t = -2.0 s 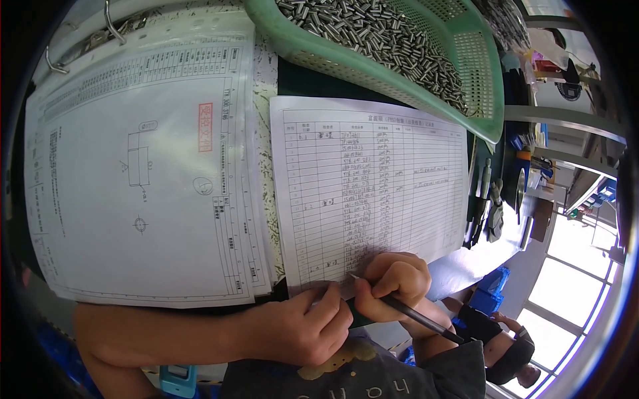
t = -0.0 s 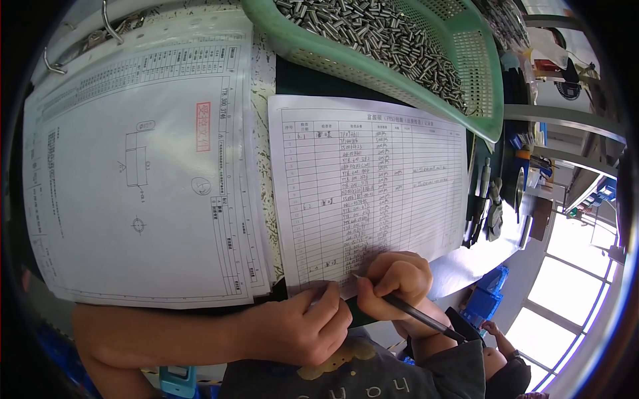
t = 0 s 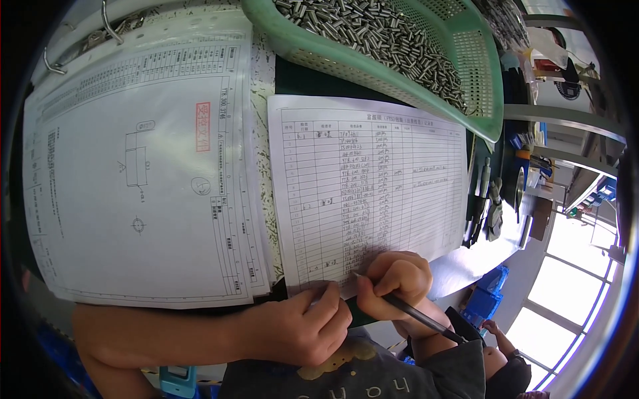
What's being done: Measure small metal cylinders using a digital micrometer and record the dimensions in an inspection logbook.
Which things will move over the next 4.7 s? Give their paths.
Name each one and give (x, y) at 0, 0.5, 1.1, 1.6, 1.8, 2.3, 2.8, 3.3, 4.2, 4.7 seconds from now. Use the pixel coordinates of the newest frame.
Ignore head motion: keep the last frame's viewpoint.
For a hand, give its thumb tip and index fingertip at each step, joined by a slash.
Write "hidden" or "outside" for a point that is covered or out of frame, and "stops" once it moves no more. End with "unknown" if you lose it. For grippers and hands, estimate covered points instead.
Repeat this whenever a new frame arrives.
slim dark gray pen: (411, 311) (414, 310) (415, 312) (420, 308) (421, 300) (441, 285) (441, 287) (425, 299) (421, 301) (440, 291)
left hand: (328, 327)/(323, 312) (327, 326)/(323, 312) (326, 325)/(320, 313) (323, 320)/(317, 316) (323, 326)/(317, 313) (349, 308)/(345, 297) (347, 310)/(344, 300) (319, 319)/(317, 313) (321, 318)/(313, 319) (334, 323)/(335, 313)
right hand: (359, 279)/(388, 287) (361, 277)/(389, 286) (364, 277)/(393, 288) (369, 272)/(395, 284) (367, 272)/(395, 280) (413, 256)/(402, 256) (393, 263)/(412, 267) (376, 273)/(404, 283) (370, 275)/(398, 282) (394, 265)/(414, 277)

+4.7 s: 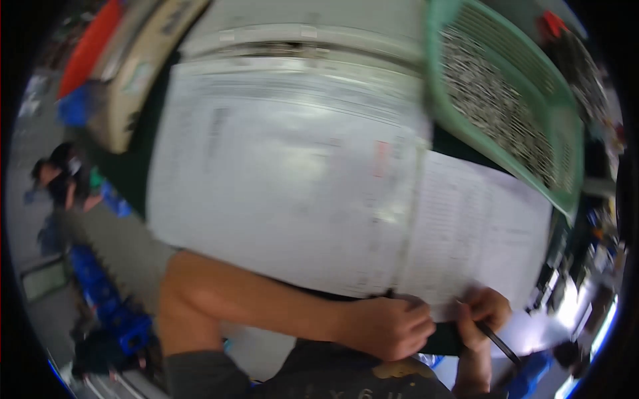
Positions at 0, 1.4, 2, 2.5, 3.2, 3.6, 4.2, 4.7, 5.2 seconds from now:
inspection log sheets: (477, 234) (477, 234) (477, 234) (455, 198) (479, 286) (582, 176) (570, 163) stops
slim dark gray pen: (491, 335) (477, 338) (504, 312) (446, 355) (510, 338) (483, 335) (465, 333) (452, 287) (449, 282)
beige process card: hidden hidden hidden (478, 304) (478, 304) (478, 304) (478, 304) (460, 282) (455, 284)
left hand: (400, 340)/(405, 331) (395, 328)/(388, 327) (379, 339)/(387, 329) (384, 166)/(436, 128) (469, 300)/(530, 140) (235, 31)/(251, 53) (510, 134)/(487, 141) (553, 232)/(535, 239) (398, 320)/(387, 322)
right hand: (464, 304)/(475, 318) (447, 306)/(464, 318) (506, 275)/(495, 271) (469, 332)/(473, 332) (514, 319)/(523, 309) (581, 234)/(581, 230) (469, 331)/(468, 331) (453, 286)/(446, 285) (448, 281)/(441, 282)

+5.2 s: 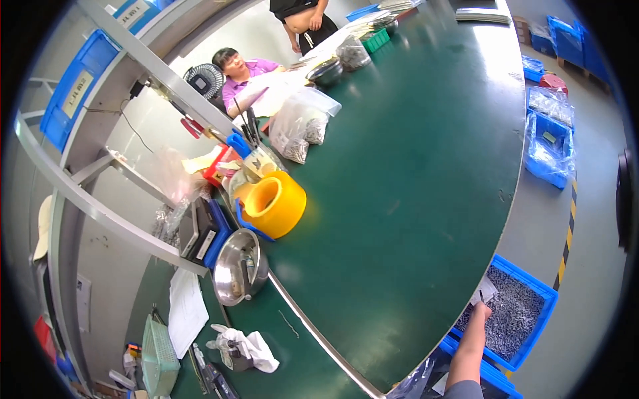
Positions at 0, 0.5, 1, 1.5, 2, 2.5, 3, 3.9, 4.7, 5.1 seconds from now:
slim dark gray pen: (481, 297) (466, 346) outside outside outside outside outside outside outside outside
beige process card: (484, 291) (517, 312) outside outside outside outside outside outside outside outside
right hand: (476, 303)/(479, 308) (497, 335)/(503, 329) outside outside outside outside outside outside outside/(207, 392) outside

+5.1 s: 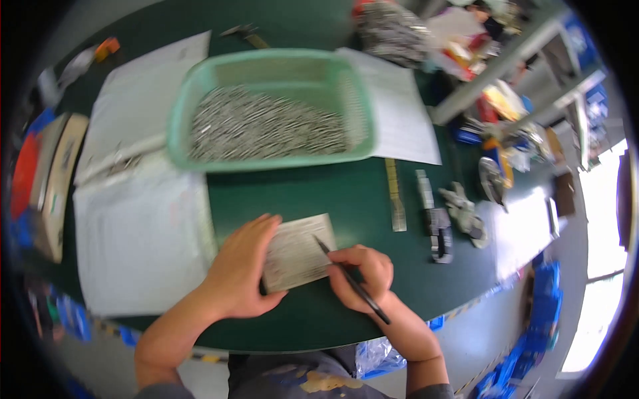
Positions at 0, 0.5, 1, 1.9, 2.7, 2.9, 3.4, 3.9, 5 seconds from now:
slim dark gray pen: (351, 280) (401, 221) (443, 157) (425, 161) stops
black pen: hidden hidden hidden hidden hidden (526, 130) (381, 289) (372, 366) (353, 271)
left hand: (280, 288)/(278, 221) (264, 295)/(261, 226) (267, 290)/(258, 218) (273, 282)/(240, 224) (275, 289)/(249, 236) (286, 287)/(267, 234) (329, 319)/(322, 276) (345, 370)/(343, 361) (306, 316)/(305, 305)
right hand: (333, 265)/(338, 257) (397, 230)/(400, 217) (440, 188)/(437, 175) (496, 189)/(501, 195) (522, 132)/(522, 133) (545, 136)/(543, 136) (445, 262)/(449, 250) (355, 365)/(333, 354) (309, 262)/(329, 264)

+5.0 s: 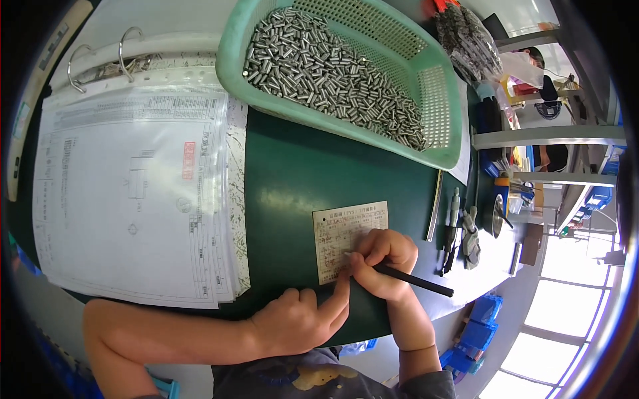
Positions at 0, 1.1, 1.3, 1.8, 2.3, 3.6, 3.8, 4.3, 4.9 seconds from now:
black pen: (401, 276) (402, 306) (392, 294) (352, 296) (304, 301) hidden hidden hidden hidden
left hand: (329, 310)/(329, 296) (321, 311)/(318, 251) (325, 317)/(324, 249) (305, 315)/(309, 243) (278, 286)/(296, 229) (290, 317)/(295, 300) (293, 320)/(305, 298) (321, 318)/(336, 297) (356, 335)/(342, 327)
right hand: (351, 254)/(375, 262) (434, 301)/(368, 299) (425, 290)/(349, 289) (358, 302)/(327, 302) (297, 312)/(300, 295) (525, 197)/(522, 201) (511, 207)/(502, 212) (520, 255)/(516, 255) (400, 325)/(378, 328)

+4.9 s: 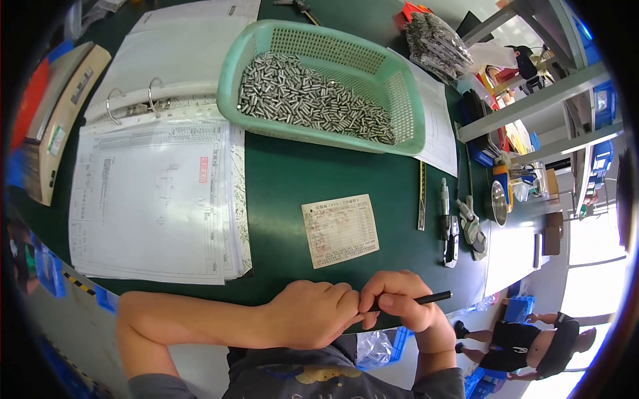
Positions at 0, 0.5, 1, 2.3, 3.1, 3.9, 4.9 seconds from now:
black pen: (404, 303) (386, 259) (389, 263) (385, 261) (386, 262) (388, 261) (407, 252)
left hand: (352, 318)/(338, 309) (338, 317)/(336, 297) (338, 314)/(335, 294) stops
right hand: (388, 299)/(369, 305) (350, 249)/(360, 242) (346, 248)/(362, 245) (345, 247)/(365, 250) (344, 248)/(365, 252) (347, 247)/(367, 250) (379, 237)/(387, 237)

